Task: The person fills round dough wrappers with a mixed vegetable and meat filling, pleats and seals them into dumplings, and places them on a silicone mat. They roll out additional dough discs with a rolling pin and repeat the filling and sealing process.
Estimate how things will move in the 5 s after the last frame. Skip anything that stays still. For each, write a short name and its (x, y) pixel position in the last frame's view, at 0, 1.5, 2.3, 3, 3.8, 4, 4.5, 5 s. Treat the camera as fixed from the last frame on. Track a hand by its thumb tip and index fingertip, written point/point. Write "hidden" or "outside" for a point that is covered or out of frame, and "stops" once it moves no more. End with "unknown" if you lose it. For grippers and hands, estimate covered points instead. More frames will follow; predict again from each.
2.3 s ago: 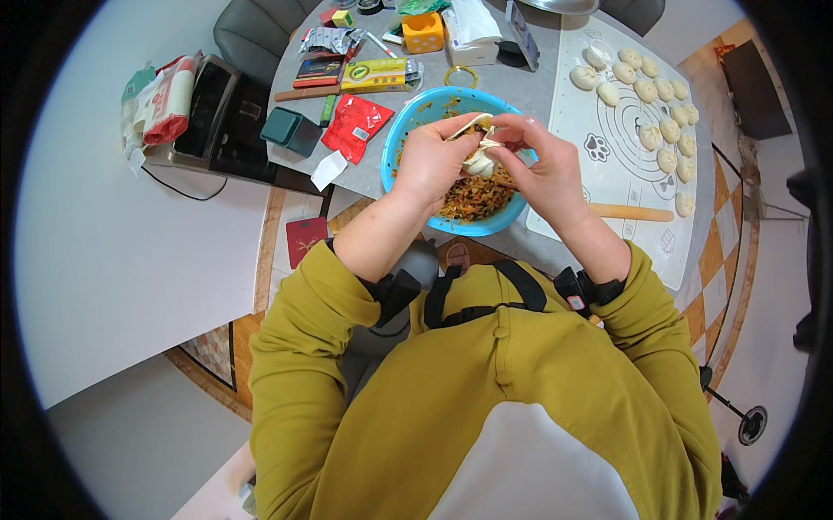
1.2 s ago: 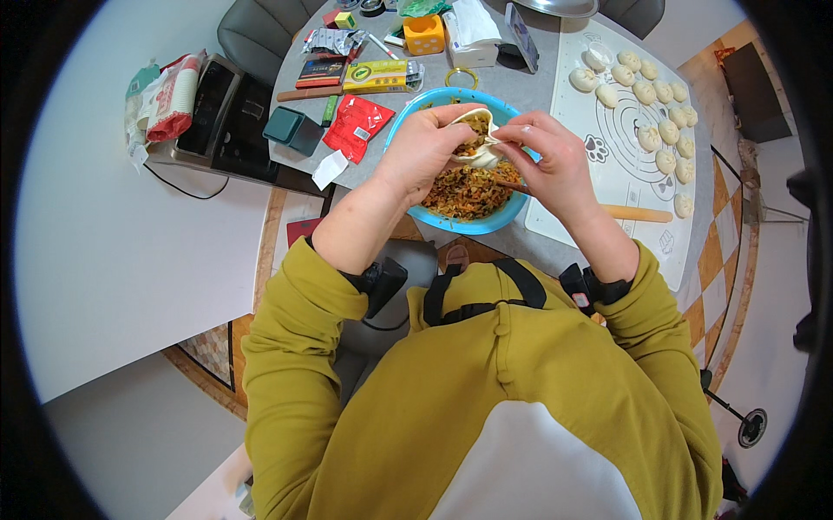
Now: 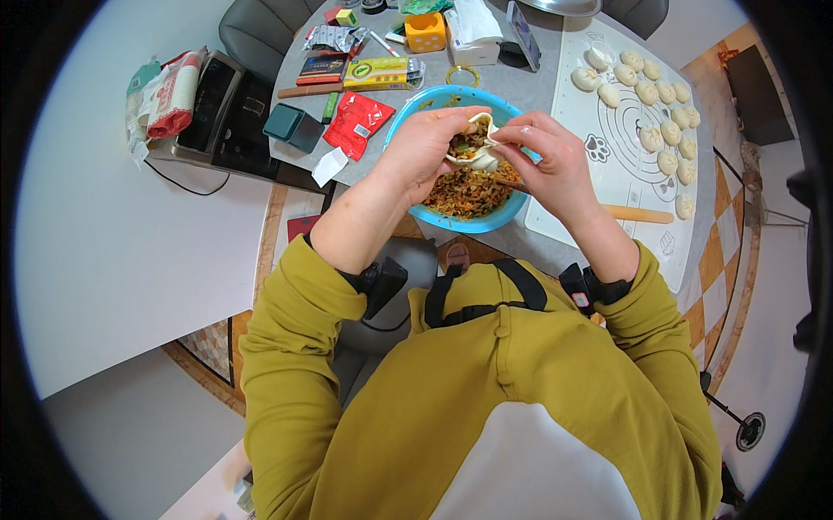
left hand: (473, 117)/(490, 115) (476, 125)/(484, 116) (478, 116)/(484, 109) (479, 103)/(485, 100) (475, 100)/(484, 99) (474, 99)/(482, 100) (479, 107)/(485, 105) (483, 115)/(481, 100)
right hand: (497, 149)/(500, 136) (489, 144)/(493, 134) (491, 142)/(496, 130) (501, 132)/(502, 114) (499, 130)/(503, 114) (496, 137)/(498, 122) (499, 137)/(501, 122) (489, 139)/(489, 126)

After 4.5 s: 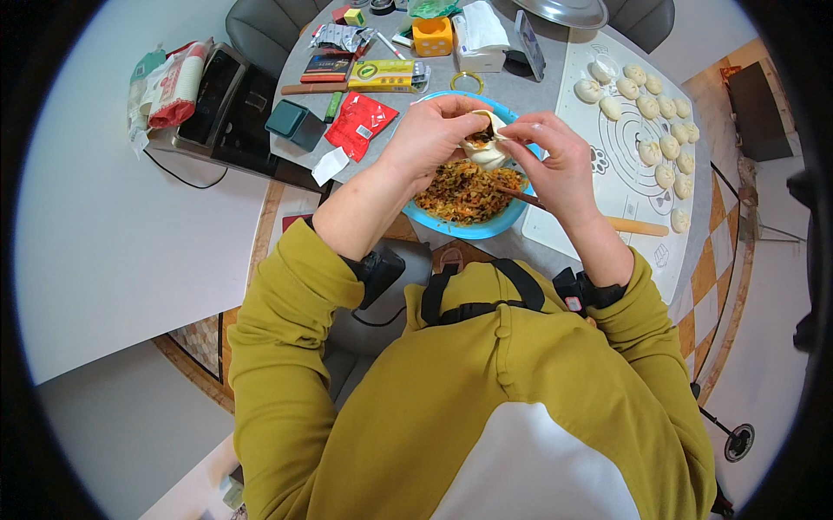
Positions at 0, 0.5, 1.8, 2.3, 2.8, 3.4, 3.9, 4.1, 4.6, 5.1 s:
filled white dough dumpling: (487, 140) (479, 144) (462, 143) (458, 147) (458, 152) (456, 153) (453, 150) stops
left hand: (485, 115)/(490, 114) (489, 123)/(487, 108) (432, 112)/(464, 112) (425, 116)/(464, 116) (427, 117)/(467, 119) (424, 117)/(464, 117) (419, 115)/(461, 117) (421, 117)/(462, 117) (408, 118)/(450, 113) (416, 117)/(454, 121)
right hand: (503, 146)/(506, 132) (493, 148)/(494, 135) (481, 147)/(484, 130) (483, 155)/(468, 137) (484, 161)/(470, 139) (480, 164)/(470, 137) (479, 160)/(472, 147) (478, 159)/(470, 142) (469, 156)/(473, 137) (472, 163)/(469, 149)

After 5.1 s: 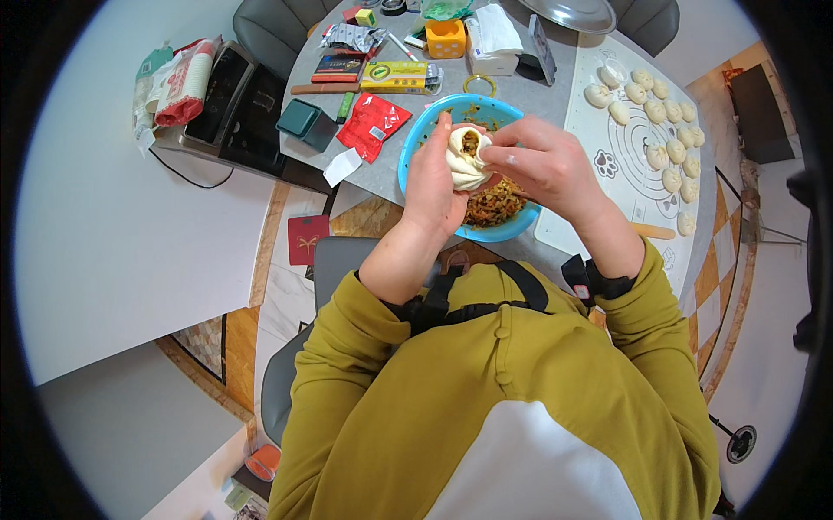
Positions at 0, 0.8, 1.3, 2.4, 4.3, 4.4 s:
filled white dough dumpling: (469, 157) (461, 146) (458, 146) (459, 172) stops
left hand: (436, 119)/(474, 125) (406, 105)/(470, 112) (397, 94)/(468, 96) (419, 102)/(488, 128) (447, 99)/(499, 127) (444, 98)/(495, 122)
right hand: (493, 167)/(492, 153) (485, 152)/(489, 137) (488, 150)/(500, 141) (495, 180)/(500, 171) (502, 174)/(484, 159) (501, 172)/(480, 150)

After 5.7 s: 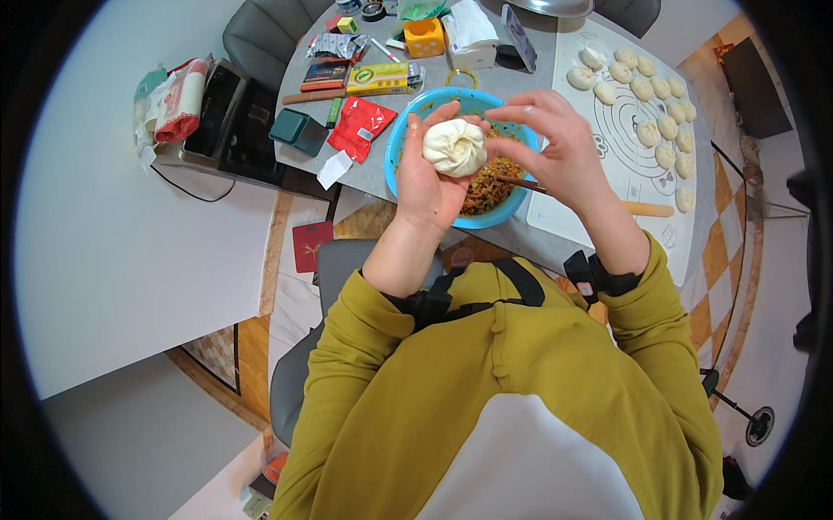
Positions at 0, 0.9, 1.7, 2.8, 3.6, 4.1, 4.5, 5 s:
filled white dough dumpling: (454, 147) (448, 147) (452, 153) (461, 165) (452, 158) (453, 163) (457, 171) (454, 175)
left hand: (405, 116)/(457, 103) (399, 115)/(451, 101) (404, 117)/(464, 106) (419, 113)/(484, 117) (397, 120)/(455, 107) (401, 118)/(462, 113) (421, 112)/(480, 124) (429, 113)/(481, 123)
right hand: (487, 151)/(494, 120) (457, 161)/(454, 108) (447, 175)/(429, 124) (481, 178)/(480, 158) (473, 162)/(476, 146) (484, 167)/(477, 156) (487, 170)/(480, 163) (482, 175)/(482, 163)

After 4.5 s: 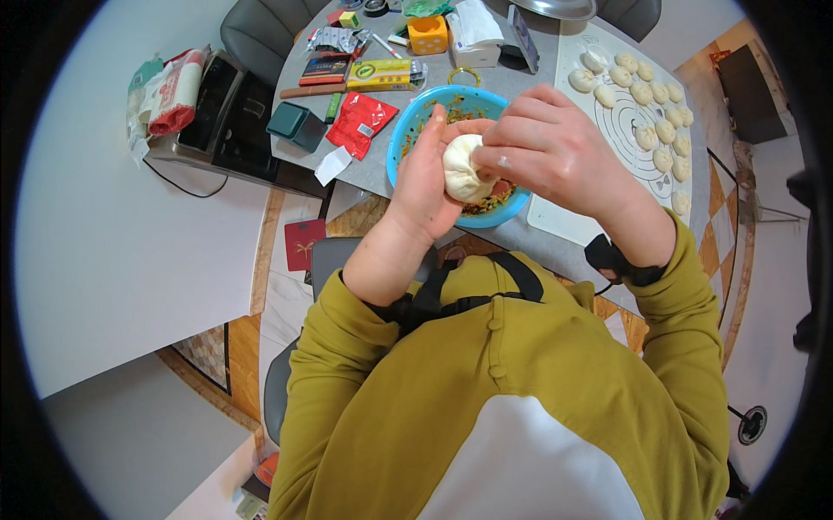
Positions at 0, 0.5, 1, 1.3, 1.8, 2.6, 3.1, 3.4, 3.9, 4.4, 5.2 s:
filled white dough dumpling: (469, 169) (465, 173) (451, 146) (453, 150) (491, 150) (505, 154) (527, 172) (535, 176) (534, 175) (520, 169) (527, 180)
left hand: (432, 108)/(491, 122) (439, 109)/(491, 122) (391, 114)/(447, 101) (390, 115)/(450, 105) (426, 105)/(496, 82) (433, 104)/(506, 95) (477, 108)/(540, 115) (479, 116)/(549, 124) (482, 113)/(545, 124) (463, 112)/(523, 116) (481, 117)/(541, 128)
right hand: (502, 169)/(495, 161) (495, 174)/(497, 162) (464, 172)/(480, 155) (477, 176)/(484, 156) (452, 199)/(481, 85) (479, 209)/(502, 91) (493, 222)/(504, 122) (555, 188)/(558, 132) (567, 184)/(568, 176) (560, 179)/(566, 167) (559, 195)/(559, 186)

